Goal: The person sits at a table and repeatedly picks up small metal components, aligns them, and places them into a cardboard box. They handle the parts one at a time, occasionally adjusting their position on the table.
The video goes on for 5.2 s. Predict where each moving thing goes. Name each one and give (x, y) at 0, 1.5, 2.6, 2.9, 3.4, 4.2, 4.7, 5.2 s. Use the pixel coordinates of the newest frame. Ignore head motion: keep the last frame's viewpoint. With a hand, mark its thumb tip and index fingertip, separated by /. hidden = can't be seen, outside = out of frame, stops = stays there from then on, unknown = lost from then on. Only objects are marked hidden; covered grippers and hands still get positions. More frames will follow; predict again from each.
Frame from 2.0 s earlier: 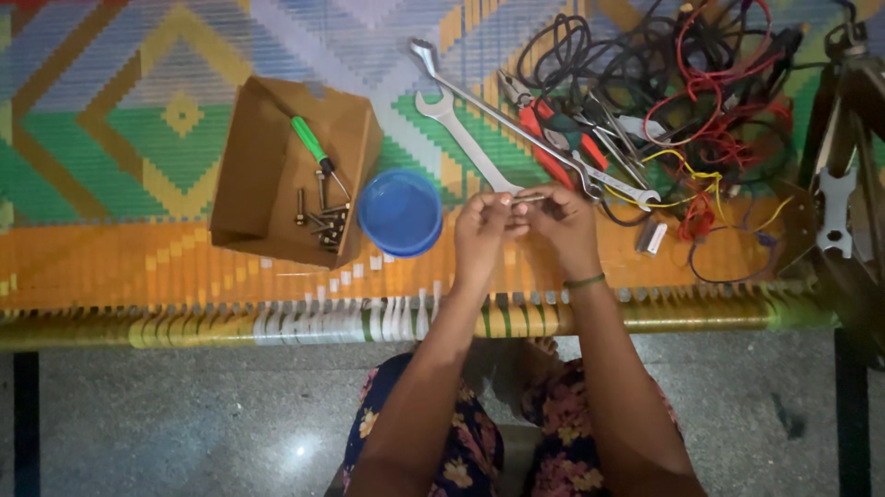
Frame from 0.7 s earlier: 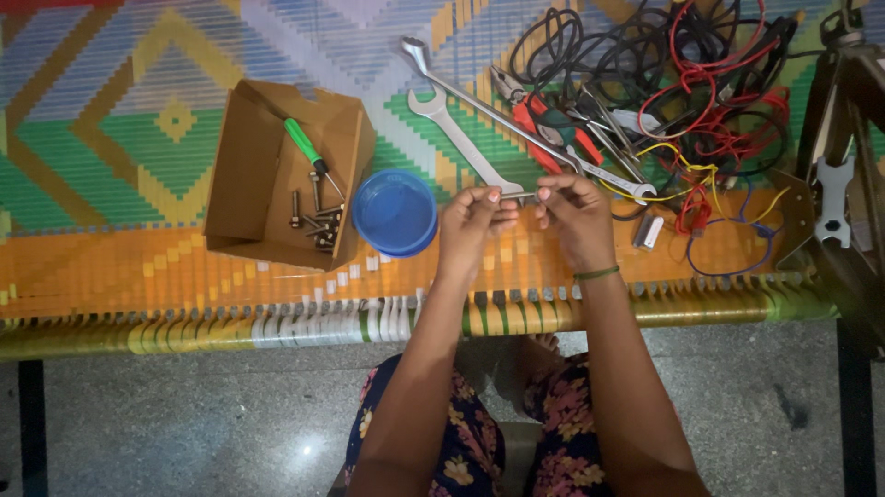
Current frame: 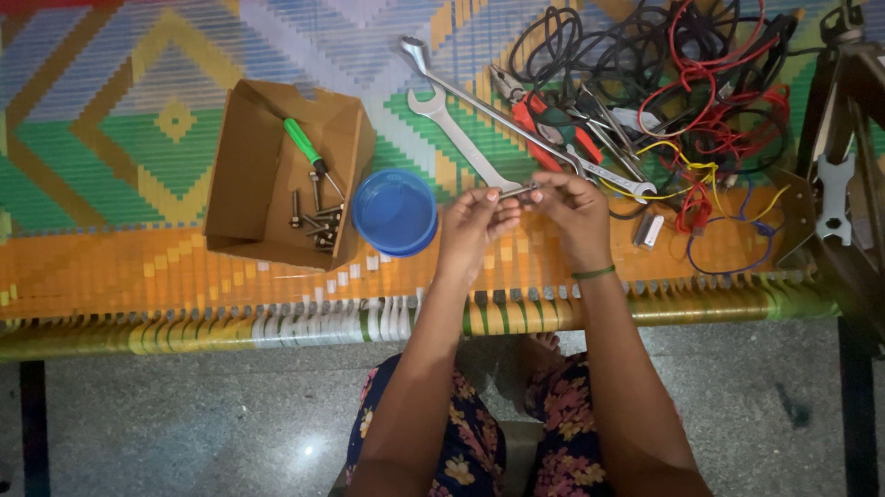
left hand: (494, 191)/(502, 195) (506, 199)/(518, 187) (230, 191)/(223, 183) (271, 190)/(269, 185) (264, 200)/(268, 201) (543, 253)/(548, 233) (532, 234)/(536, 221) (529, 231)/(533, 218)
right hand: (538, 196)/(536, 177) (522, 206)/(520, 192) (577, 189)/(565, 181) (578, 186)/(567, 178) (561, 185)/(545, 176) (587, 173)/(586, 166) (611, 187)/(612, 178) (619, 184)/(618, 174)

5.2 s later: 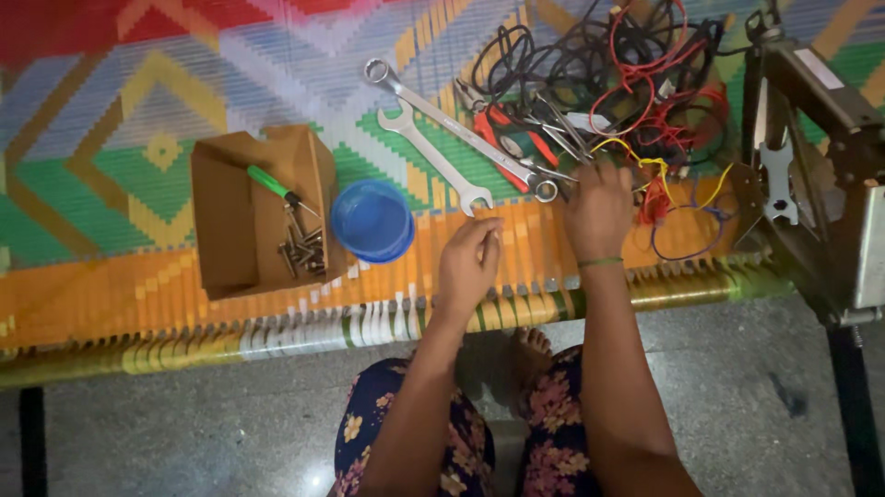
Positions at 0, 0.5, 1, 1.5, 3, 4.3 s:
small open-ended wrench: hidden (580, 163) (472, 212) (458, 213) (257, 200) (327, 185)
small white and grey box: (611, 224) (611, 224) (611, 224) (611, 224) (662, 224) (586, 208)
green-handled screwdriver: (277, 186) (277, 186) (277, 186) (277, 186) (277, 186) (258, 165)
left hand: (495, 232)/(498, 220) (497, 231)/(497, 220) (477, 223)/(476, 216) (468, 219)/(466, 217) (270, 215)/(283, 215) (295, 202)/(297, 196)
right hand: (580, 182)/(578, 174) (580, 172)/(585, 165) (485, 214)/(484, 206) (488, 211)/(487, 204) (678, 235)/(654, 231) (604, 215)/(597, 219)

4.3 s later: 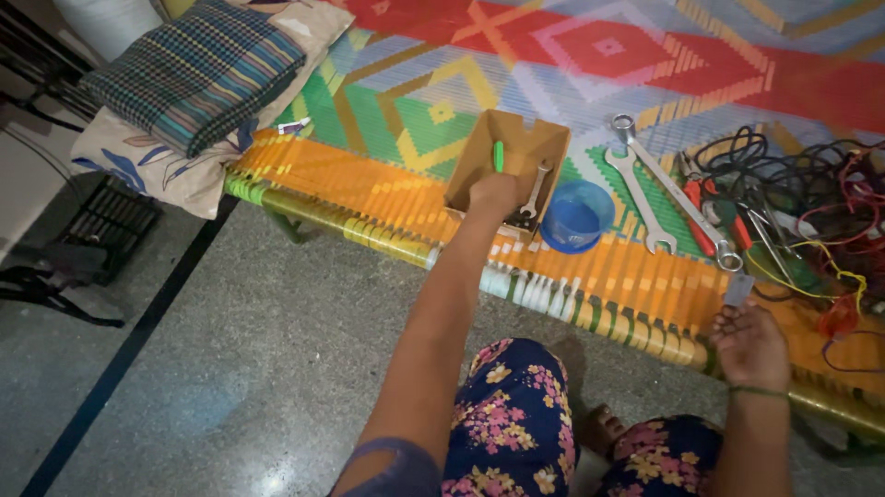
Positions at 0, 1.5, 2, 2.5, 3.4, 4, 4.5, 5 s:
small open-ended wrench: (535, 189) hidden hidden (484, 142) hidden hidden hidden hidden
small white and grey box: (738, 290) (674, 253) (675, 252) (679, 251) (626, 274) (549, 269) stops
green-handled screwdriver: (498, 157) (542, 163) (542, 157) (485, 132) (517, 154) (522, 151) (527, 157) (511, 161)
open cardboard box: (507, 173) (507, 173) (507, 173) (507, 173) (530, 161) (546, 164) (532, 166) (502, 167)
left hand: (509, 188)/(509, 188) (541, 184)/(540, 159) (534, 173)/(531, 170) (476, 165)/(464, 151) (498, 160)/(491, 149) (503, 165)/(496, 151) (510, 169)/(501, 161) (492, 172)/(487, 172)
right hand: (752, 304)/(743, 306) (692, 269)/(675, 265) (689, 266)/(674, 258) (694, 266)/(680, 258) (602, 272)/(611, 238) (544, 266)/(547, 246) (537, 268)/(540, 241) (535, 273)/(535, 228)

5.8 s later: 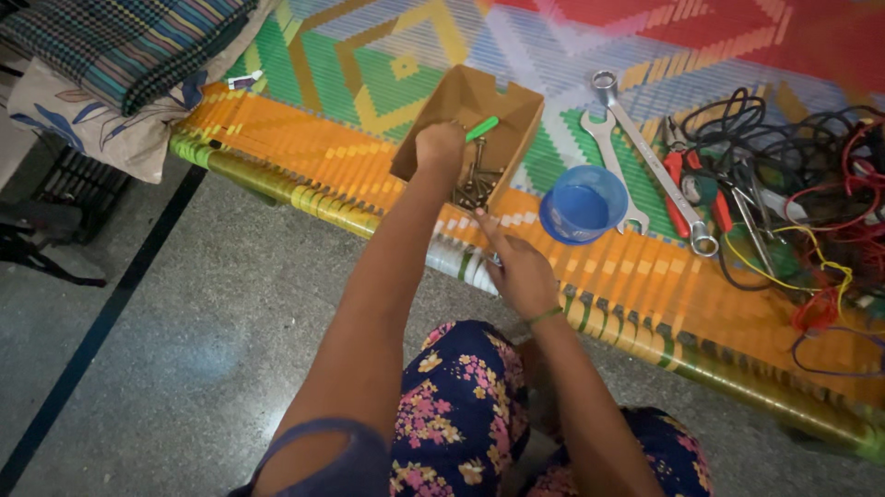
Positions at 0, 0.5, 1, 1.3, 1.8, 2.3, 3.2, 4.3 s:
small white and grey box: (495, 261) (496, 261) (493, 263) (513, 254) (553, 237) (409, 169) (416, 196) (416, 196)
green-handled screwdriver: (477, 131) (460, 146) (466, 129) (464, 150) stops
blue plastic cup: (584, 204) (584, 204) (584, 204) (584, 204) (565, 203) (577, 217) (570, 215) (567, 202)
left hand: (454, 137)/(452, 144) (443, 165)/(440, 162) (447, 146)/(446, 147) (457, 160)/(456, 163) (522, 232)/(540, 240) (525, 226)/(542, 229) (543, 233)/(548, 234) (580, 258)/(579, 258)
right hand: (487, 263)/(482, 209) (486, 261)/(483, 210) (483, 266)/(481, 212) (498, 256)/(508, 225) (544, 241)/(542, 230) (404, 169)/(410, 163) (620, 283)/(621, 280) (726, 289)/(735, 274)

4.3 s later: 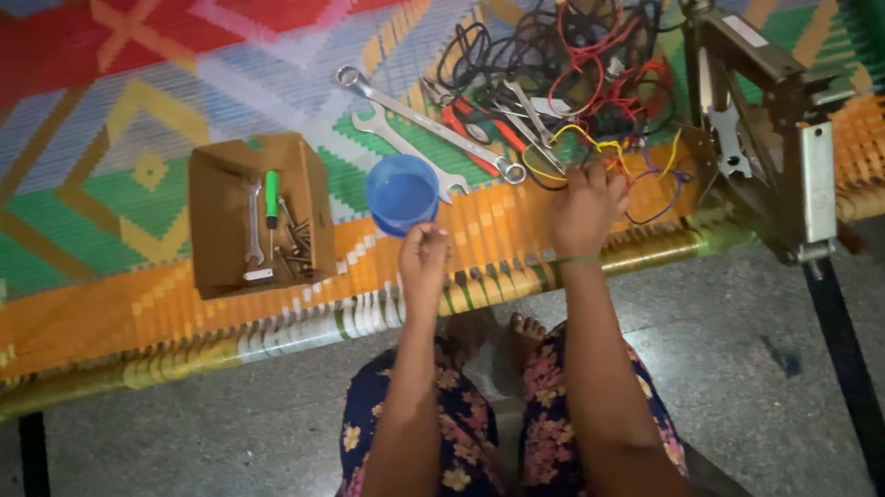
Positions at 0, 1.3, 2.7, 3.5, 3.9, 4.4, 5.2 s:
small open-ended wrench: (531, 116) (523, 137) (419, 155) (235, 236) (248, 232) stops
left hand: (443, 235)/(443, 235) (449, 233)/(447, 232) (477, 256)/(476, 248) (453, 238)/(461, 227) (469, 252)/(463, 231) (473, 249)/(472, 242) (471, 246)/(470, 242)
right hand: (565, 188)/(564, 170) (540, 153)/(547, 141) (423, 194)/(424, 187) (232, 215)/(232, 211) (233, 196)/(224, 187) (566, 169)/(566, 168) (551, 130)/(557, 102)

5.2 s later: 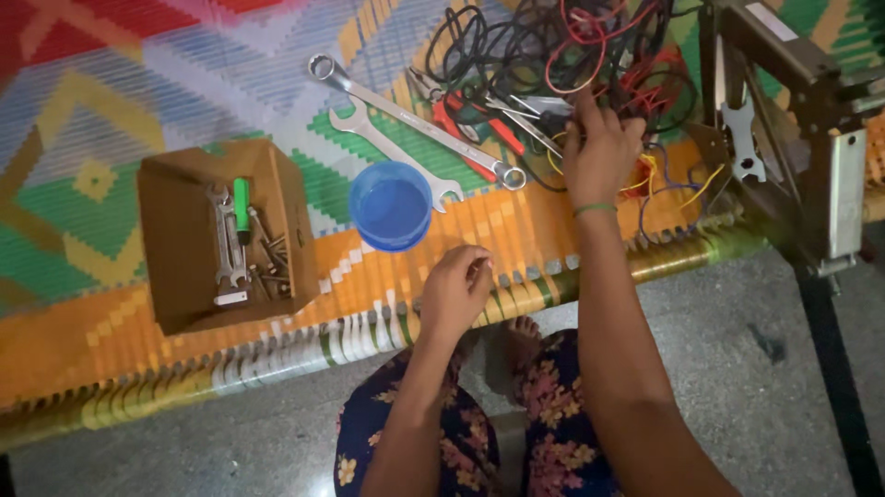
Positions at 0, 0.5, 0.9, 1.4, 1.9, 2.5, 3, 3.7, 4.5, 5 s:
silver strip of staples: (549, 106) hidden hidden hidden (494, 194) (452, 247) (467, 263) (472, 270) (461, 250) (429, 246)
silver strip of staples: hidden hidden hidden hidden (494, 174) (469, 223) (485, 225) (492, 231) (476, 221) (435, 245)
left hand: (488, 263)/(486, 257) (486, 263)/(484, 257) (487, 264)/(485, 256) (484, 263)/(483, 256) (482, 251)/(482, 244) (461, 259)/(462, 262) (472, 274)/(477, 269) (475, 284)/(483, 277) (468, 267)/(464, 261) (446, 260)/(446, 256)
right hand: (572, 129)/(580, 98) (561, 129)/(568, 114) (554, 126)/(558, 117) (562, 122)/(565, 118) (513, 206)/(512, 209) (495, 224)/(491, 226) (475, 236)/(476, 215) (474, 242)/(473, 232) (497, 213)/(498, 208) (454, 257)/(454, 253)

